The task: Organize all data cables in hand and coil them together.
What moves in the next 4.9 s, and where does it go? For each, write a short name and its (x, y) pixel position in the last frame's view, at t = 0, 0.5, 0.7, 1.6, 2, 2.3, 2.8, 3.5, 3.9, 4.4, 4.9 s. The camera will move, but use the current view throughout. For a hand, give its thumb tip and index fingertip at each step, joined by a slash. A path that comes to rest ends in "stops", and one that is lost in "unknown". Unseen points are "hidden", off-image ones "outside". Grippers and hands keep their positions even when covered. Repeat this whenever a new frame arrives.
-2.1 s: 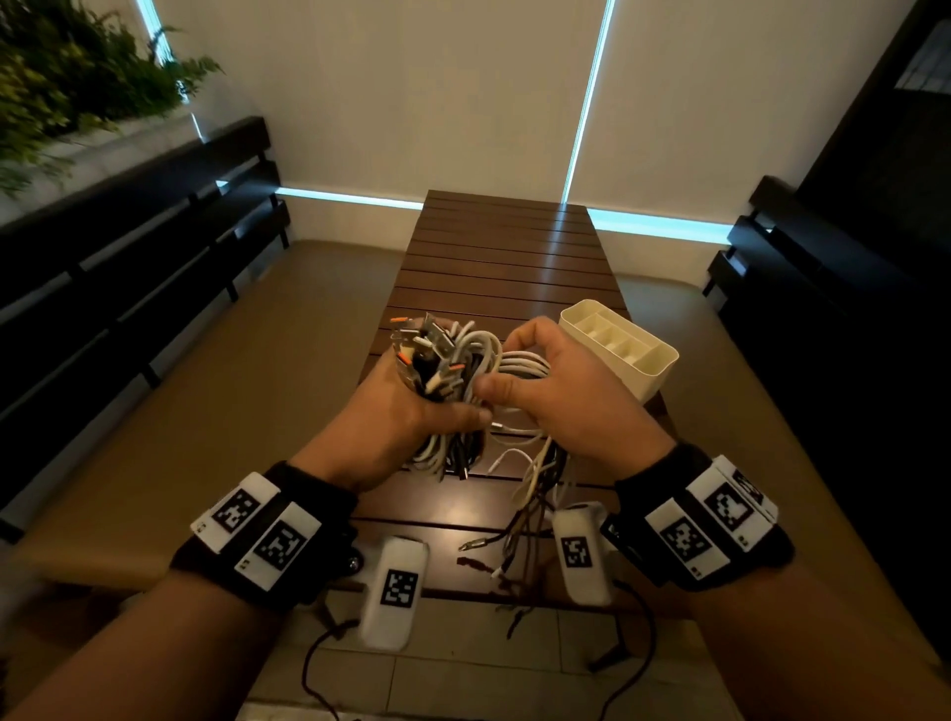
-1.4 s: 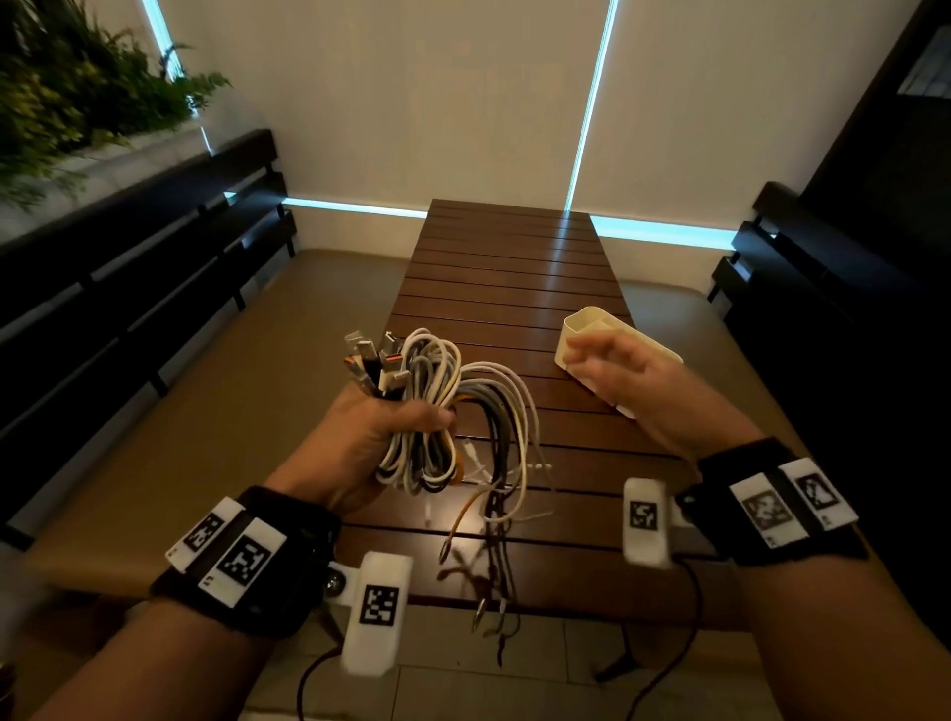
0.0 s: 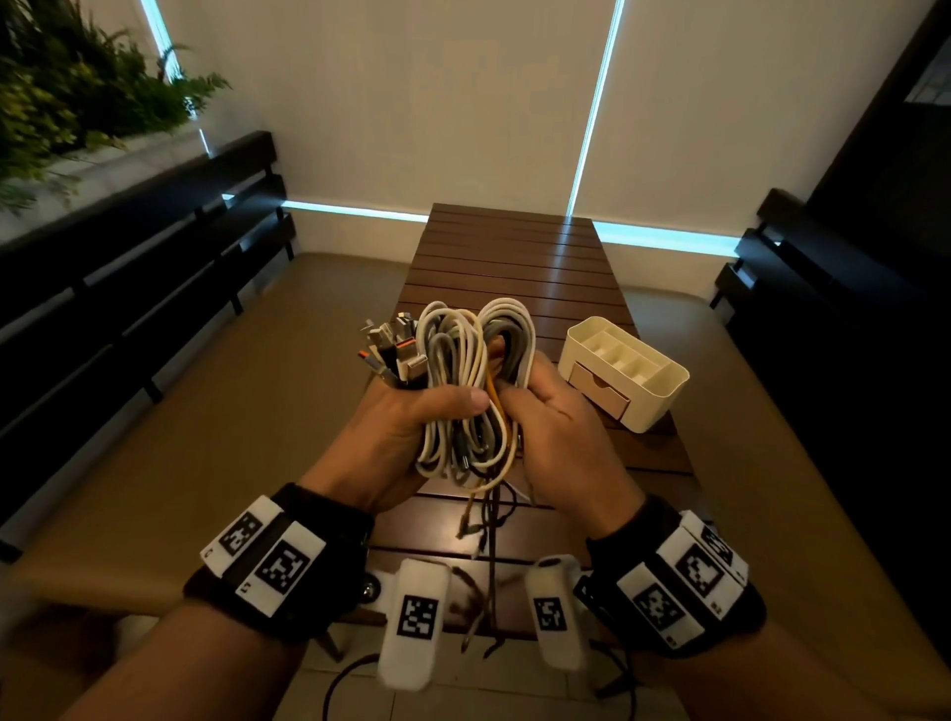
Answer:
bundle of data cables: (461, 387) (450, 391) (451, 400) (465, 399) (450, 406) (448, 412) (402, 375) (365, 352) (366, 347) (366, 344) (379, 347)
left hand: (483, 399)/(498, 337) (470, 405)/(488, 366) (471, 418)/(492, 378) (501, 416)/(507, 367) (478, 420)/(486, 372) (480, 433)/(490, 383) (433, 394)/(451, 379) (399, 350)/(418, 349) (399, 349)/(419, 348) (399, 347)/(416, 345) (406, 353)/(426, 350)
right hand: (491, 368)/(468, 359) (501, 377)/(481, 304) (484, 394)/(453, 409) (481, 386)/(503, 367) (473, 441)/(484, 405) (463, 457)/(496, 414) (432, 505)/(427, 444) (427, 462)/(442, 455) (449, 428)/(458, 412) (440, 432)/(459, 427) (453, 418)/(461, 422)

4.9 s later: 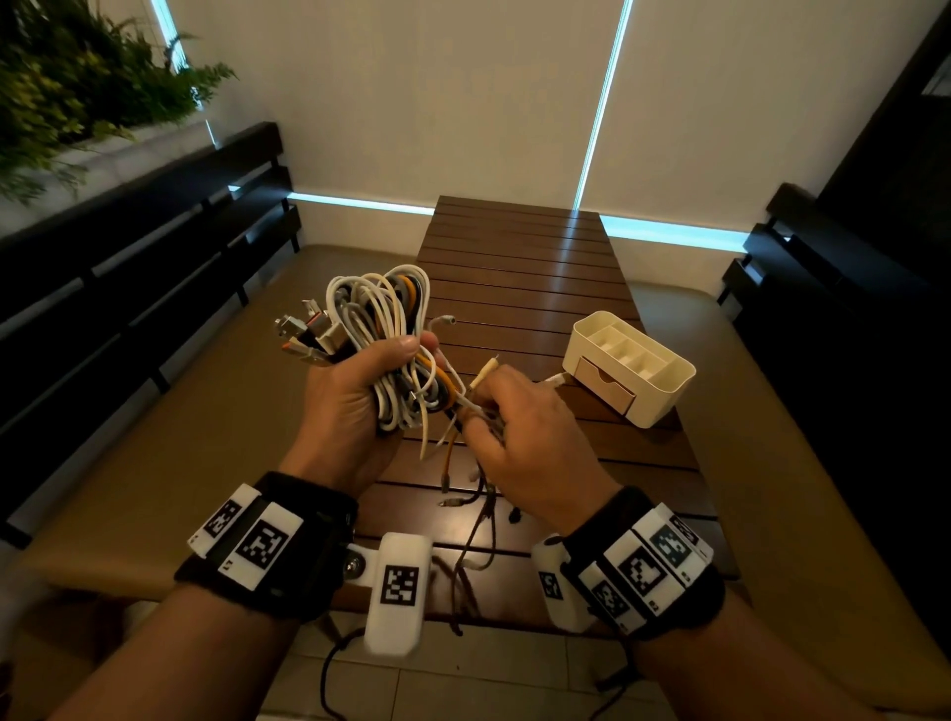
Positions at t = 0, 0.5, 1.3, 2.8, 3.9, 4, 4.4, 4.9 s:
bundle of data cables: (386, 339) (406, 344) (388, 339) (346, 334) (359, 336) (360, 333) (379, 358) (429, 394)
left hand: (414, 345)/(434, 342) (434, 351)/(450, 345) (414, 347)/(432, 339) (383, 333)/(394, 329) (390, 340)/(406, 341) (389, 333)/(404, 329) (411, 354)/(433, 350) (450, 391)/(474, 389)
right hand: (460, 410)/(468, 414) (483, 413)/(487, 401) (470, 416)/(475, 419) (441, 414)/(449, 423) (466, 394)/(483, 379) (453, 393)/(475, 404) (470, 358)/(471, 389) (514, 374)/(535, 350)

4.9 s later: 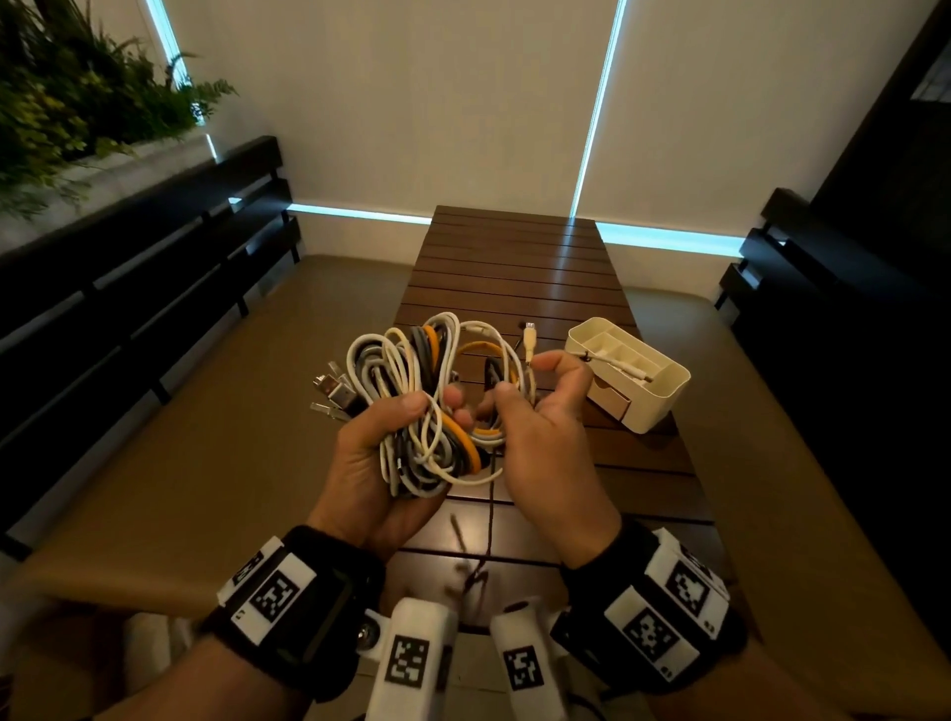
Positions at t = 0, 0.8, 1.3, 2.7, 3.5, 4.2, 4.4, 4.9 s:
bundle of data cables: (416, 401) (465, 418) (455, 426) (409, 392) (393, 391) (397, 383) (383, 375) (429, 416)
left hand: (434, 399)/(461, 397) (504, 437)/(512, 377) (481, 441)/(492, 395) (433, 384)/(435, 348) (409, 402)/(418, 354) (408, 379)/(432, 349) (400, 368)/(409, 341) (443, 427)/(458, 384)
right hand: (501, 381)/(521, 358) (517, 354)/(533, 299) (486, 349)/(497, 320) (511, 348)/(491, 370) (456, 386)/(460, 407) (446, 383)/(459, 369) (472, 369)/(509, 351) (495, 359)/(459, 371)

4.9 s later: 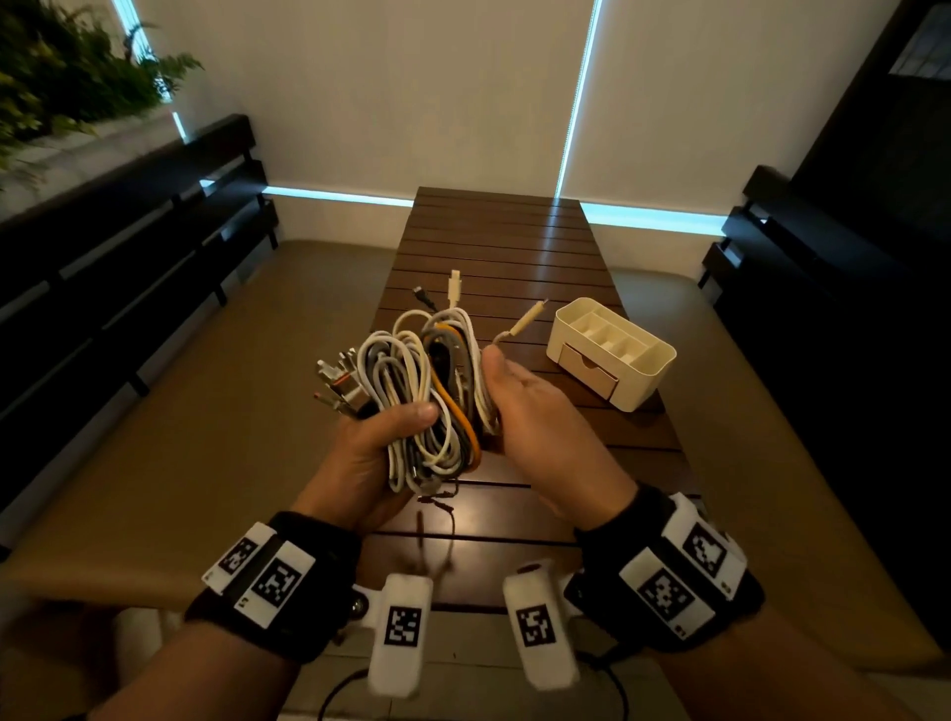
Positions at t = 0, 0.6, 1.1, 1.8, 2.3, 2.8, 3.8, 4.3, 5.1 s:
bundle of data cables: (419, 398) (439, 396) (440, 399) (443, 402) (448, 401) (434, 400) (425, 406) (434, 399) (417, 411)
left hand: (434, 409)/(447, 365) (481, 387)/(486, 351) (474, 408)/(481, 356) (483, 408)/(486, 368) (480, 411)/(483, 367) (472, 414)/(480, 357) (450, 412)/(468, 383) (474, 402)/(478, 365) (427, 422)/(460, 407)
right hand: (485, 339)/(449, 352) (475, 358)/(441, 382) (493, 347)/(458, 367) (488, 360)/(492, 362) (499, 358)/(482, 360) (472, 369)/(449, 345) (483, 367)/(465, 373) (467, 366)/(473, 400) (466, 414)/(437, 281)

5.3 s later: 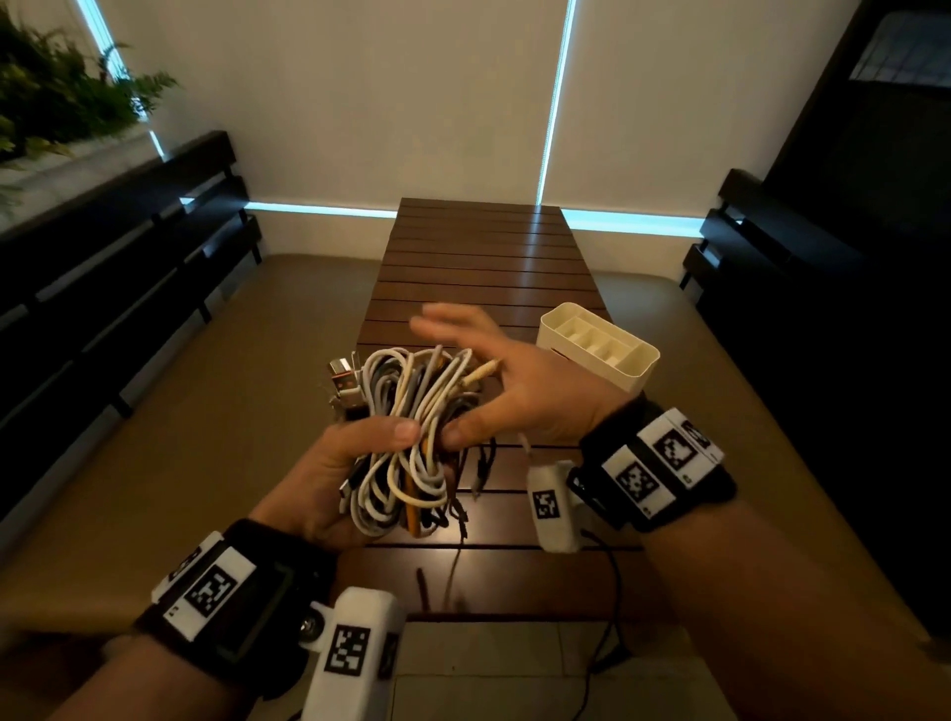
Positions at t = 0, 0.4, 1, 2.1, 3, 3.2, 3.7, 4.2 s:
bundle of data cables: (407, 428) (392, 431) (426, 405) (446, 394) (411, 388) (399, 391) (400, 394) (402, 408)
left hand: (419, 434)/(459, 419) (397, 438)/(442, 428) (449, 415)/(460, 364) (491, 399)/(469, 366) (437, 384)/(446, 346) (434, 390)/(440, 348) (430, 399)/(444, 367) (432, 408)/(445, 381)
right hand: (440, 441)/(414, 325) (440, 418)/(427, 406) (466, 356)/(464, 346) (479, 286)/(395, 337) (438, 356)/(420, 320) (427, 362)/(403, 333) (452, 374)/(446, 378) (464, 396)/(462, 376)

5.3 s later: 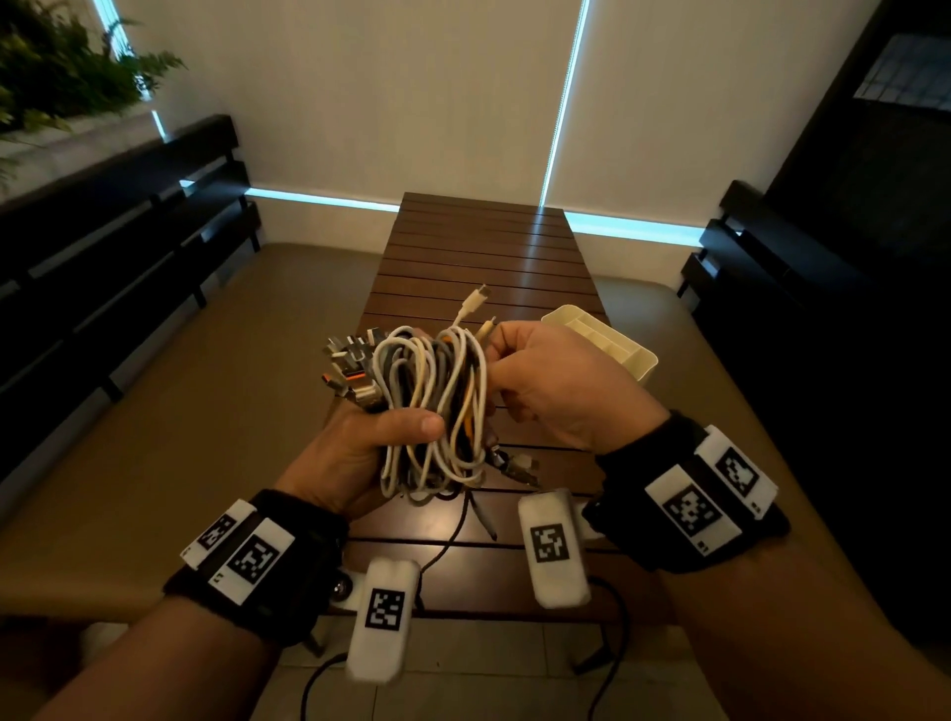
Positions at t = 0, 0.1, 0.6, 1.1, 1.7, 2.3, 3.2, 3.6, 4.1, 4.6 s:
bundle of data cables: (425, 410) (433, 410) (370, 360) (377, 383) (401, 398) (406, 402) (401, 400) (419, 406) (420, 409) (428, 399)
left hand: (440, 427)/(470, 379) (449, 422)/(476, 376) (390, 359)/(422, 357) (398, 380)/(428, 374) (424, 402)/(440, 365) (433, 408)/(444, 364) (428, 391)/(454, 372) (438, 420)/(470, 388) (439, 408)/(462, 375) (452, 398)/(470, 365)
right hand: (461, 383)/(484, 373) (463, 385)/(483, 374) (469, 373)/(468, 428) (467, 389)/(481, 362) (468, 386)/(457, 335) (460, 388)/(457, 362) (442, 389)/(451, 372) (486, 359)/(467, 314) (494, 372)/(478, 360) (494, 354)/(487, 348)

